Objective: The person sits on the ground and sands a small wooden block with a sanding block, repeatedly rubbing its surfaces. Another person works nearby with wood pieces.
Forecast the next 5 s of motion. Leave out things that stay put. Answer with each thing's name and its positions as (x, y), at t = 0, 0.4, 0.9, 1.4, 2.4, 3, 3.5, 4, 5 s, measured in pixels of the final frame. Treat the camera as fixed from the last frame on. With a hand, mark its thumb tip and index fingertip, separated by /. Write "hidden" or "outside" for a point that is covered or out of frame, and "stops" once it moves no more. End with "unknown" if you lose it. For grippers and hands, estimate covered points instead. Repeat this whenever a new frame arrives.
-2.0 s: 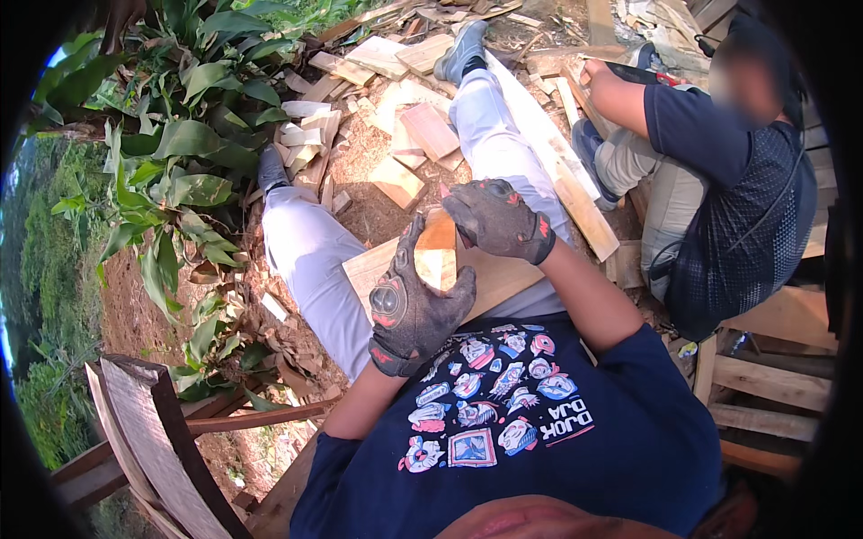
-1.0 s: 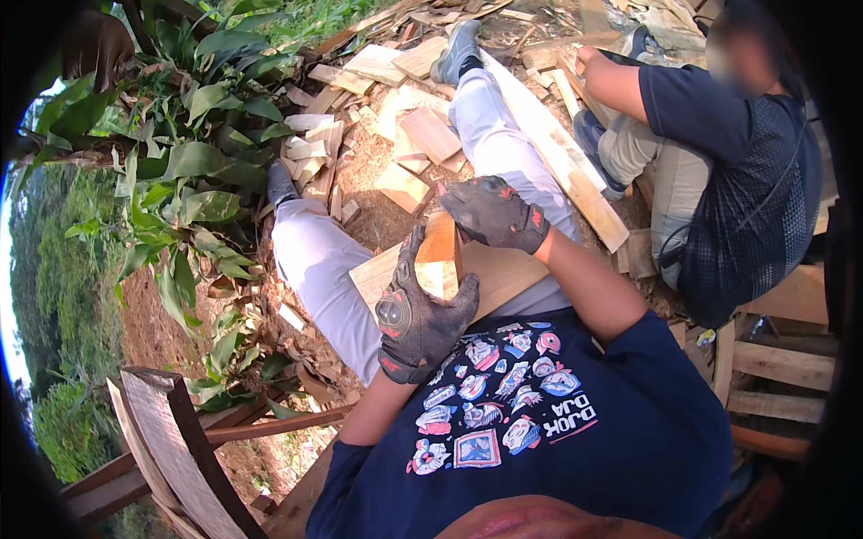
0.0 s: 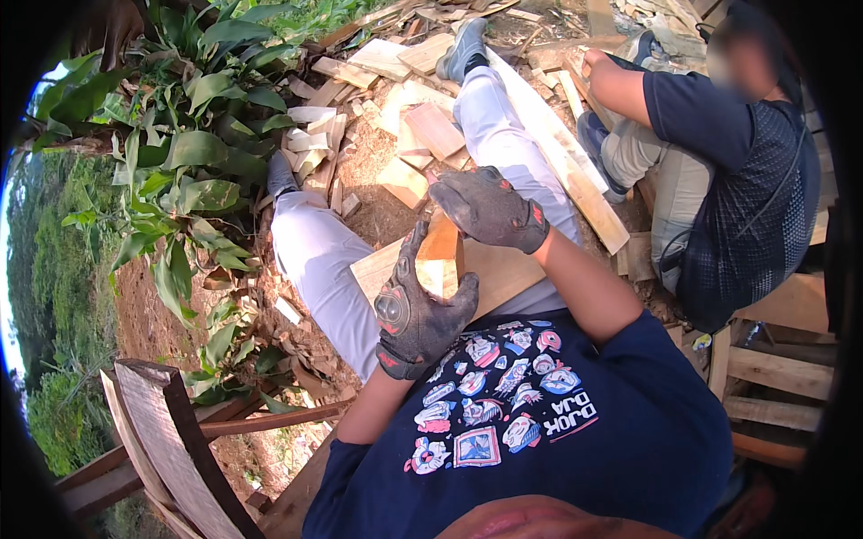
small wooden block: (440, 256) (443, 258) (450, 254) (450, 255) (474, 254) (466, 252) (473, 250) (450, 257) (431, 280)
reddish sanding block: (442, 190) (443, 187) (467, 184) (480, 204) (544, 195) (499, 221) (467, 203) (468, 226) (441, 259)
left hand: (467, 282)/(415, 229) (471, 283)/(419, 228) (474, 281)/(427, 225) (475, 279)/(423, 222) (489, 271)/(437, 221) (485, 272)/(428, 220) (486, 270)/(442, 221) (473, 276)/(420, 224) (462, 293)/(415, 239)
right hand: (452, 220)/(427, 184) (445, 204)/(436, 189) (469, 185)/(457, 169) (482, 204)/(469, 184) (544, 170)/(516, 164) (497, 215)/(488, 193) (479, 218)/(459, 195) (471, 240)/(442, 201) (451, 266)/(412, 228)

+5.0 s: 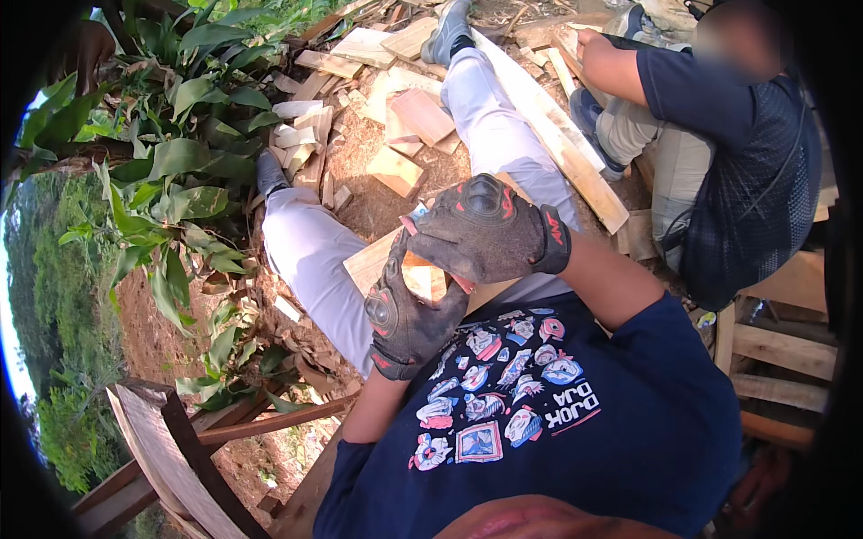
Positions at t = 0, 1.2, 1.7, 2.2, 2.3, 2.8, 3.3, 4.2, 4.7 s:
small wooden block: (425, 274) (417, 259) (426, 290) (432, 305) (429, 295) (422, 290) stops
reddish sanding block: (434, 252) (443, 212) (444, 264) (442, 283) (442, 263) (431, 249) (424, 246) (415, 248) (414, 247)
left hand: (459, 285)/(406, 233) (432, 279)/(387, 256) (452, 303)/(398, 270) (461, 312)/(411, 272) (455, 310)/(403, 275) (456, 302)/(402, 286) (449, 302)/(391, 279) (453, 299)/(399, 278) (453, 298)/(397, 274)
right hand: (445, 258)/(402, 222) (442, 215)/(441, 205) (450, 290)/(412, 241) (451, 307)/(412, 252) (449, 292)/(419, 241) (438, 271)/(409, 215) (430, 266)/(400, 219) (419, 253)/(394, 227) (419, 251)/(389, 220)

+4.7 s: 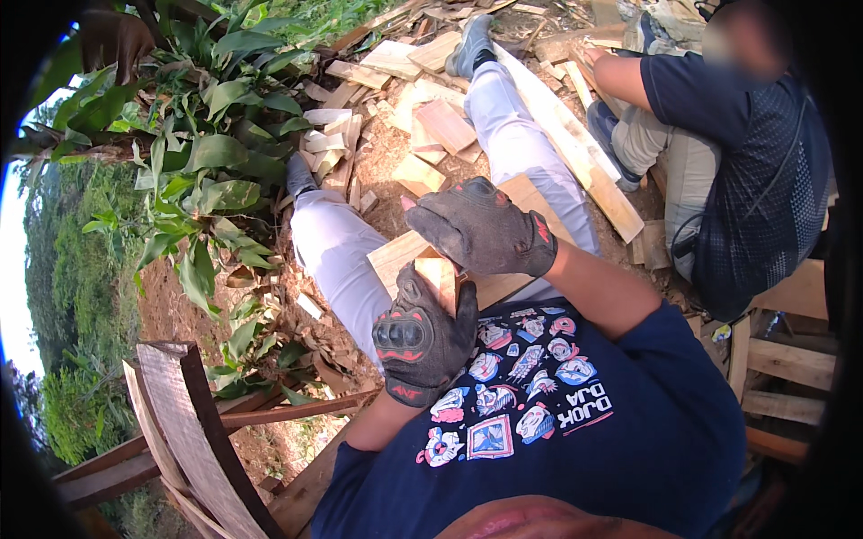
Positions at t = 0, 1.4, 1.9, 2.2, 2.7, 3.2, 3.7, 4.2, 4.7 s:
reddish sanding block: (431, 237) (431, 243) (431, 248) (442, 230) (431, 236) (453, 236) (487, 210) (480, 228) (457, 257)
left hand: (466, 288)/(415, 263) (470, 294)/(415, 273) (473, 298)/(423, 267) (467, 295)/(416, 274) (461, 285)/(410, 258) (452, 289)/(400, 268) (467, 300)/(419, 281) (460, 304)/(409, 288) (462, 302)/(406, 287)
right hand: (436, 242)/(409, 211) (437, 250)/(410, 217) (434, 249)/(411, 223) (441, 238)/(419, 208) (420, 234)/(409, 219) (452, 237)/(444, 220) (479, 218)/(471, 192) (475, 245)/(465, 221) (461, 275)/(432, 224)

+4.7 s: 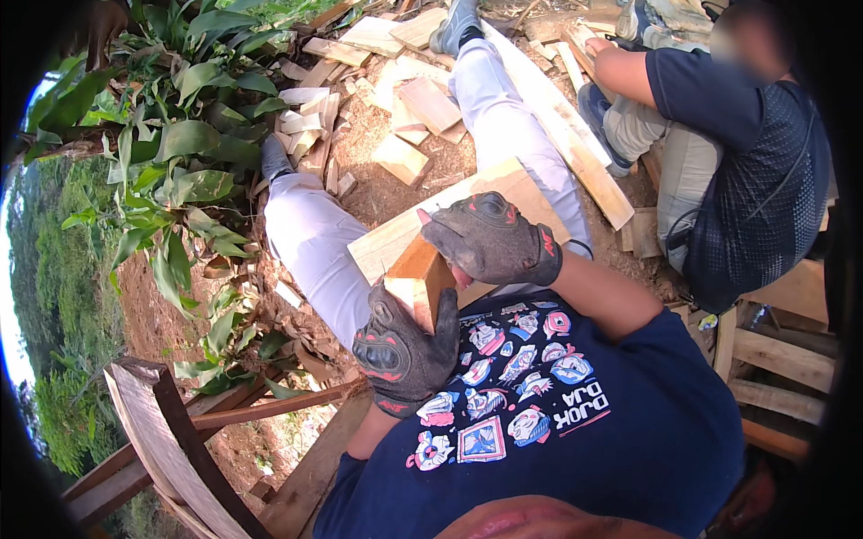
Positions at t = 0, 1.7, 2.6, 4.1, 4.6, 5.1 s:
reddish sanding block: (444, 249) (452, 224) (446, 246) (411, 229) (426, 216) (434, 209)
right hand: (447, 268)/(416, 214) (448, 238)/(446, 223) (448, 258)/(427, 221) (413, 223)/(393, 197) (421, 224)/(412, 207) (435, 214)/(422, 192)

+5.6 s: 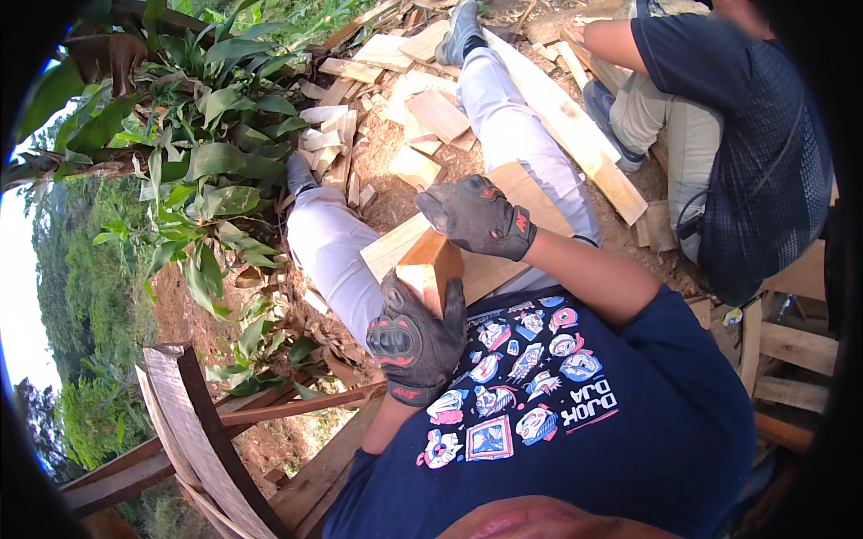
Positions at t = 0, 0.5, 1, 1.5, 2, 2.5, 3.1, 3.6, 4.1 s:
small wooden block: (430, 267) (421, 274) (427, 262) (426, 258) (428, 261) (445, 262) (460, 258) (451, 264) (448, 259)
reddish sanding block: (436, 216) (415, 221) (447, 221) (492, 200) (472, 218) (456, 223) (468, 211) (458, 240) (480, 222)
left hand: (460, 284)/(403, 276) (458, 284)/(402, 271) (452, 283)/(397, 266) (448, 274)/(398, 263) (451, 278)/(400, 260) (466, 290)/(420, 260) (473, 287)/(431, 256) (469, 293)/(423, 262) (466, 286)/(414, 255)
right hand: (433, 219)/(418, 197) (427, 230)/(401, 194) (446, 225)/(435, 203) (481, 231)/(466, 175) (471, 223)/(446, 192) (472, 249)/(431, 203) (474, 222)/(438, 192) (472, 272)/(420, 213) (477, 211)/(481, 215)

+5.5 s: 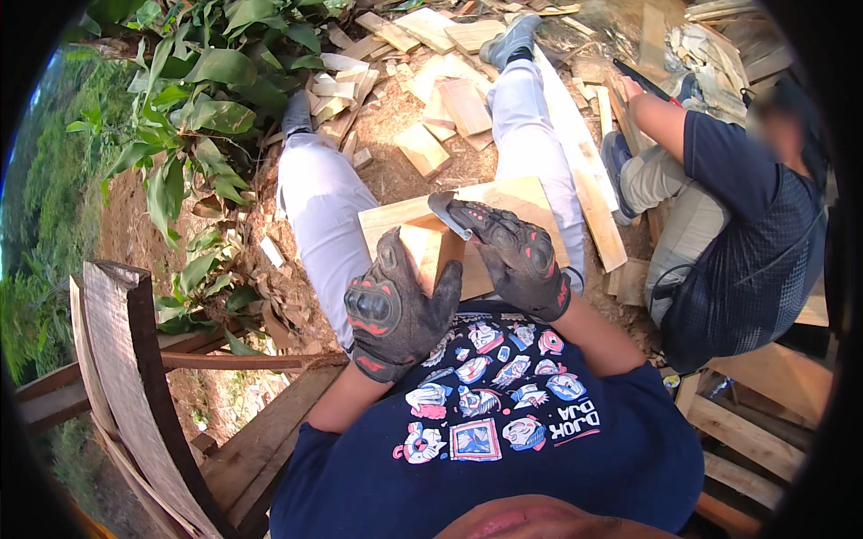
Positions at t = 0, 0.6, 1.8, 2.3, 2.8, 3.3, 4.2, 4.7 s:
small wooden block: (431, 255) (424, 250) (434, 248) (445, 235) (436, 224) (453, 207) (441, 205) (445, 201)
reddish sanding block: (452, 216) (435, 203) (449, 201) (460, 198) (459, 208) (480, 168) (465, 166) (480, 151)
left hand: (450, 270)/(408, 237) (448, 266)/(399, 230) (454, 267)/(398, 229) (471, 249)/(432, 213) (470, 240)/(428, 210) (469, 237)/(428, 205) (467, 221)/(419, 194) (461, 224)/(413, 194)
right hand: (479, 239)/(467, 211) (471, 240)/(456, 211) (467, 237)/(450, 204) (493, 219)/(482, 191) (490, 223)/(471, 189) (489, 207)/(476, 172) (475, 204)/(461, 167) (487, 162)/(471, 145)

